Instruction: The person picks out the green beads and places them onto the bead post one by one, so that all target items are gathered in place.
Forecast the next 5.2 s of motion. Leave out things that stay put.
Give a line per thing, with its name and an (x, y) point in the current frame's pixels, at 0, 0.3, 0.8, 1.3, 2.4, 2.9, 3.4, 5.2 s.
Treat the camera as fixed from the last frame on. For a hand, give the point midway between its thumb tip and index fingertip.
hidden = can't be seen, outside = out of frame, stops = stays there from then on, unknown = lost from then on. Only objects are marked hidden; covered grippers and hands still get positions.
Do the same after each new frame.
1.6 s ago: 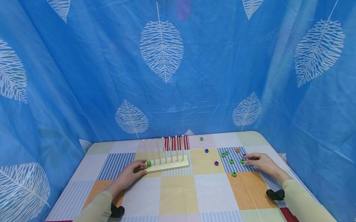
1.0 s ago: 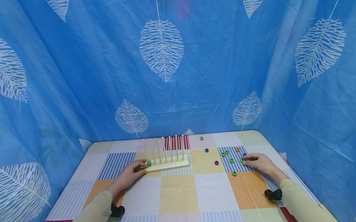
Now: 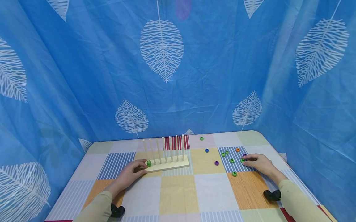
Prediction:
green bead: (243, 161) (243, 161) (243, 161) (243, 161) (241, 150) (232, 142) (222, 139) (181, 129)
right hand: (245, 162) (245, 161) (245, 162) (245, 162) (243, 152) (235, 144) (224, 140) (182, 130)

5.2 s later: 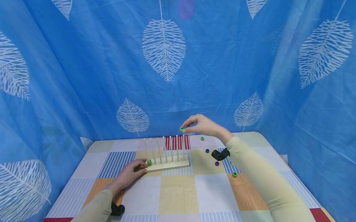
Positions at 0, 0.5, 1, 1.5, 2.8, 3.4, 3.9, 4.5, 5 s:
green bead: (182, 129) (171, 132) (160, 132) (152, 132) (144, 138) (149, 159) stops
right hand: (183, 130) (172, 133) (162, 134) (153, 133) (144, 138) (145, 138) (153, 132) (174, 126) (188, 128)

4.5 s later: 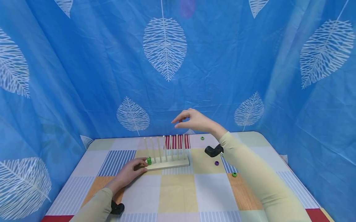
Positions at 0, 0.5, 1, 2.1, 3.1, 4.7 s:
right hand: (175, 125) (188, 127) (198, 136) (229, 167) (237, 175) (236, 175)

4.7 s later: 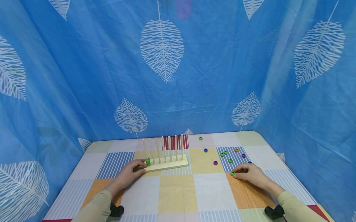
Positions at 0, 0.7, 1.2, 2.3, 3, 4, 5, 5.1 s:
green bead: (233, 174) (233, 174) (233, 174) (232, 172) (226, 149) (207, 130) (186, 127) (184, 127)
right hand: (235, 175) (234, 175) (234, 175) (234, 173) (228, 150) (208, 132) (188, 128) (185, 128)

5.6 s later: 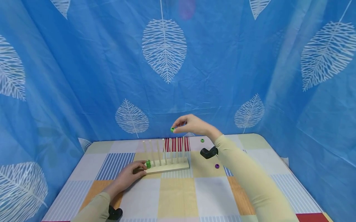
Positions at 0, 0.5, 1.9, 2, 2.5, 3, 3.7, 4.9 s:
green bead: (173, 129) (164, 131) (146, 136) (145, 136) (144, 138) (143, 140) (148, 160) (148, 160)
right hand: (174, 131) (164, 131) (147, 137) (146, 137) (144, 138) (144, 140) (144, 141) (182, 130)

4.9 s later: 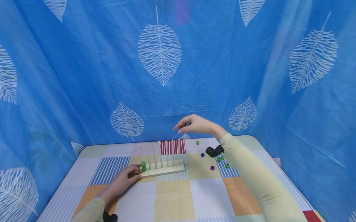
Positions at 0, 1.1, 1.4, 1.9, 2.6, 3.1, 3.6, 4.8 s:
right hand: (177, 132) (205, 150) (212, 153) (222, 157) (229, 162) (230, 165) stops

